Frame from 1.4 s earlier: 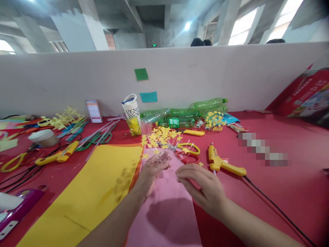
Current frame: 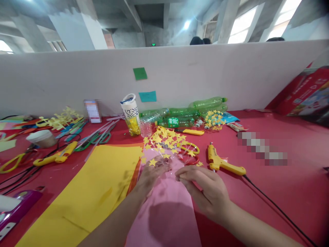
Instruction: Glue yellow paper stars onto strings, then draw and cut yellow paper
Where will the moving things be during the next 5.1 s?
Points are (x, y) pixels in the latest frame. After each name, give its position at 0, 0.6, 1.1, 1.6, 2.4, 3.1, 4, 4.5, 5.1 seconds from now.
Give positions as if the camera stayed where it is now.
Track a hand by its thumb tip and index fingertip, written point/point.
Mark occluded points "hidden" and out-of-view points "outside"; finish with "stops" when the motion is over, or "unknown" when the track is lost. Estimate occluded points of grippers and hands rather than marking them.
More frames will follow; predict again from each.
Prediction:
right hand: (185, 180)/(179, 183) (181, 178)/(177, 178) (184, 178)/(177, 176) (188, 177)/(184, 168) (177, 179)/(173, 183) (181, 178)/(176, 170) (179, 176)/(175, 174) (182, 175)/(177, 176) (184, 180)/(179, 172)

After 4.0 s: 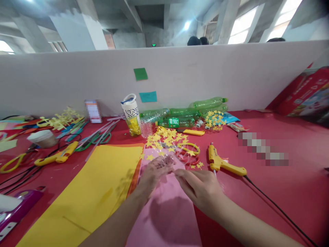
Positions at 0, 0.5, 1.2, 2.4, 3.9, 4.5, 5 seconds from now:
clear plastic bottle ornament with yellow paper stars: (167, 148) (168, 152) (164, 146) (167, 157) (166, 148) (166, 149) (164, 148)
right hand: (180, 177)/(176, 174) (183, 175)/(178, 176) (185, 180)/(180, 172) (184, 173)/(191, 180) (179, 175)/(174, 169) (177, 173)/(177, 177) (178, 180)/(176, 172)

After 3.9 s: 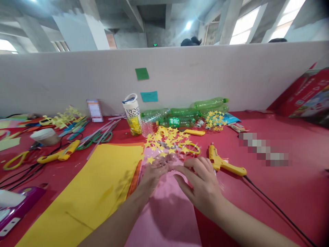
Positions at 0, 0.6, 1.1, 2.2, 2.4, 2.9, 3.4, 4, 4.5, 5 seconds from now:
right hand: (179, 174)/(175, 168) (178, 172)/(177, 176) (178, 179)/(176, 171) (190, 174)/(181, 173) (187, 176)/(182, 179) (187, 175)/(181, 166) (186, 179)/(182, 174) (184, 173)/(179, 175) (181, 177)/(178, 171) (194, 175)/(190, 166)

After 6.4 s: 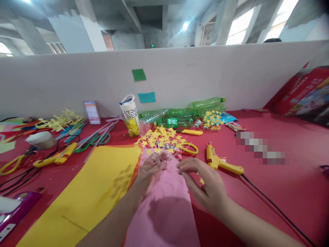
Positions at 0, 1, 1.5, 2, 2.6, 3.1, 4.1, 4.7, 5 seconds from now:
right hand: (187, 174)/(182, 175) (182, 177)/(175, 178) (183, 175)/(176, 177) (180, 178)/(174, 170) (184, 175)/(180, 175) (183, 182)/(176, 181) (184, 177)/(176, 178) (183, 178)/(177, 172) (182, 178)/(179, 170)

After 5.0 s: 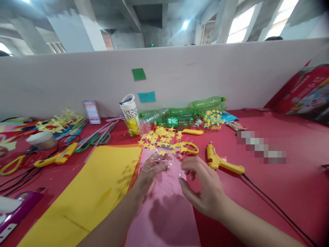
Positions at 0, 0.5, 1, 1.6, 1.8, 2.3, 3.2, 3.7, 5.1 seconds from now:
right hand: (183, 178)/(179, 170) (185, 176)/(177, 178) (180, 177)/(174, 172) (188, 179)/(181, 170) (184, 177)/(179, 176) (182, 180)/(175, 180) (180, 175)/(176, 174) (180, 177)/(175, 180) (180, 181)/(175, 180)

